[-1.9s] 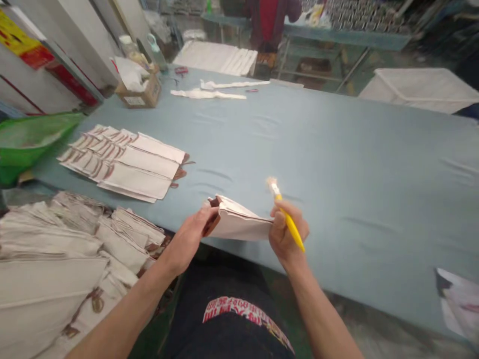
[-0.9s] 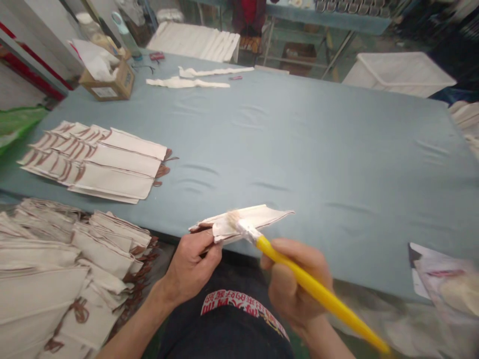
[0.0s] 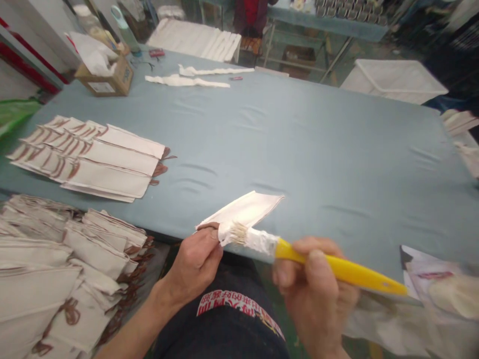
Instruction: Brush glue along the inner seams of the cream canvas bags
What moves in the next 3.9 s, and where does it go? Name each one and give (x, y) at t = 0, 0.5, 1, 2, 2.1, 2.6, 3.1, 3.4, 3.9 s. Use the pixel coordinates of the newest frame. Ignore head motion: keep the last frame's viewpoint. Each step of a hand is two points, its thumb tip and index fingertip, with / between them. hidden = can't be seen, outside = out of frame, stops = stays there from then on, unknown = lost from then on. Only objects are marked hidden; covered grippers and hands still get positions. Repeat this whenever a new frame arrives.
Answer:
yellow-handled glue brush: (311, 260) (313, 257) (320, 242) (291, 243) (298, 238) (330, 245) (311, 247) (296, 248) (296, 238)
cream canvas bag with brown trim: (239, 214) (233, 213) (233, 211) (230, 217) (230, 217) (231, 222) (252, 257) (247, 247) (252, 259)
left hand: (217, 239)/(226, 253) (221, 241)/(234, 251) (219, 241)/(242, 234) (216, 245)/(235, 238) (217, 245)/(237, 237) (223, 230)/(234, 223) (242, 241)/(248, 231) (242, 238)/(249, 220) (246, 241)/(251, 231)
right hand: (303, 251)/(284, 254) (306, 245)/(289, 253) (300, 230)/(288, 233) (284, 230)/(273, 241) (286, 227)/(276, 238) (317, 230)/(299, 238) (287, 231)/(277, 236) (284, 243)/(272, 245) (279, 233)/(269, 237)

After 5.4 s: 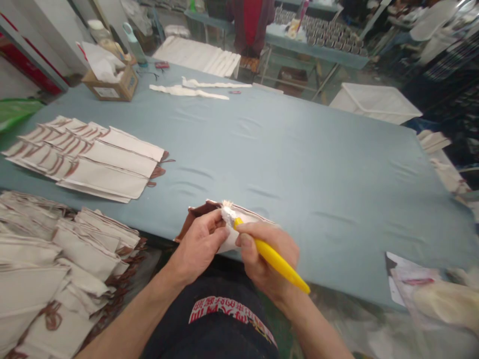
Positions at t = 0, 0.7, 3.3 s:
yellow-handled glue brush: (259, 244) (236, 236) hidden
cream canvas bag with brown trim: (231, 227) (236, 217) (135, 166)
left hand: (239, 232)/(243, 224) (229, 220)/(233, 204) (117, 153)/(116, 150)
right hand: (250, 235)/(241, 234) (227, 230)/(216, 232) unknown

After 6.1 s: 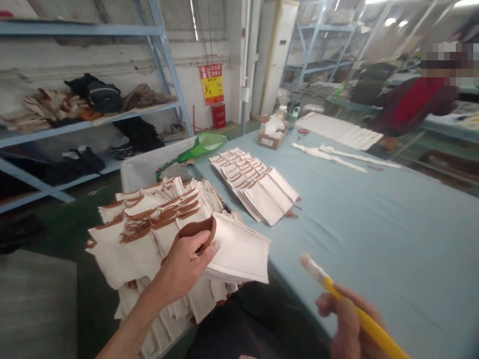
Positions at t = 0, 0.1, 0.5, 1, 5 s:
yellow-handled glue brush: hidden (362, 308) (378, 328) outside hidden
cream canvas bag with brown trim: (231, 248) (249, 256) (310, 322) outside hidden
left hand: (216, 241)/(210, 257) (230, 247)/(226, 261) (290, 307)/(299, 292) outside unknown

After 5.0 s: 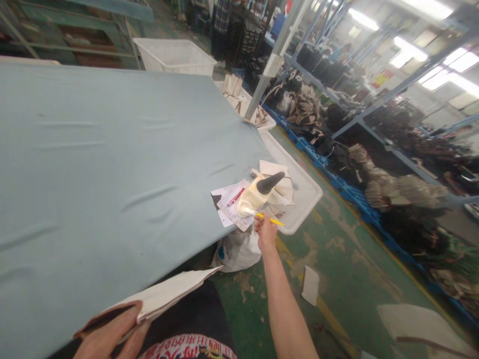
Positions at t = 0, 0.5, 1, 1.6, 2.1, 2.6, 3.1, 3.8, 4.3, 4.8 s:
yellow-handled glue brush: (263, 216) (263, 220) (258, 232) (247, 252) outside hidden hidden hidden hidden hidden
cream canvas bag with brown trim: hidden hidden (176, 295) (139, 332) outside hidden hidden hidden hidden hidden
right hand: (259, 212)/(260, 212) (259, 217)/(259, 215) (252, 234)/(252, 230) (254, 244)/(243, 247) unknown

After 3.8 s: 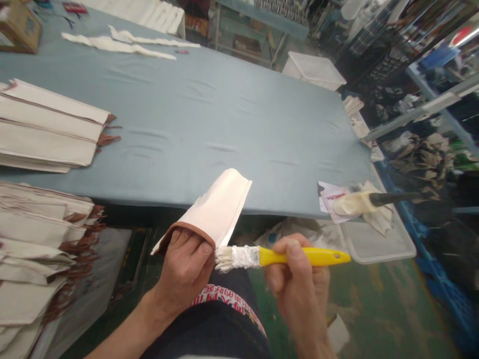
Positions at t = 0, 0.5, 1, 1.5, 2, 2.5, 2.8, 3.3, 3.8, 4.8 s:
yellow-handled glue brush: (284, 257) (268, 243) (285, 237) (375, 237) outside outside outside (442, 282) (448, 315) (405, 289)
cream canvas bag with brown trim: (211, 212) (214, 213) (239, 209) (290, 226) (337, 243) (376, 263) (374, 259) (368, 259) (361, 262) (325, 255)
left hand: (208, 245)/(218, 252) (206, 247)/(218, 249) (231, 237)/(243, 240) (271, 219)/(274, 220) (328, 236)/(322, 231) (376, 242)/(345, 235) (378, 239)/(350, 236) (369, 237)/(337, 236) (359, 241)/(333, 235) (321, 241)/(300, 236)
right hand: (287, 236)/(274, 252) (277, 228)/(265, 243) (295, 219)/(282, 233) (393, 224)/(360, 233) outside/(472, 273) outside (478, 293)/(452, 273) (436, 294)/(415, 280) (437, 329)/(414, 312) (376, 281)/(382, 281)

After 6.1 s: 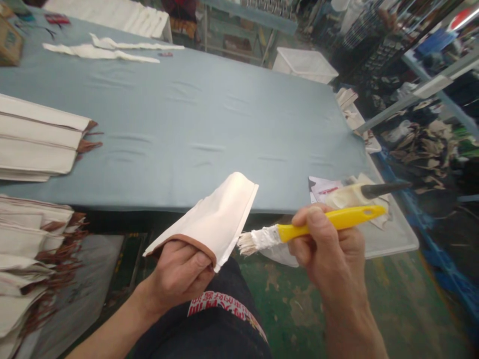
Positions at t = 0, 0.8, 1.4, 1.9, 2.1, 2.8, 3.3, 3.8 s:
yellow-handled glue brush: (311, 228) (348, 203) (409, 196) (339, 193) (369, 232) (316, 269) (305, 265) (350, 273)
cream canvas bag with brown trim: (213, 221) (227, 227) (288, 237) (275, 250) (257, 263) (232, 249) (230, 239) (248, 264)
left hand: (200, 254)/(214, 269) (213, 252)/(221, 272) (232, 242)/(239, 236) (252, 273)/(257, 290) (242, 268)/(242, 286) (231, 267)/(242, 280) (229, 259)/(238, 269) (246, 239)/(250, 242)
right hand: (305, 205)/(289, 228) (324, 188)/(307, 197) (419, 176)/(349, 185) (351, 184)/(320, 185) (387, 218)/(345, 217) (324, 248)/(304, 263) (314, 248)/(296, 263) (347, 253)/(322, 264)

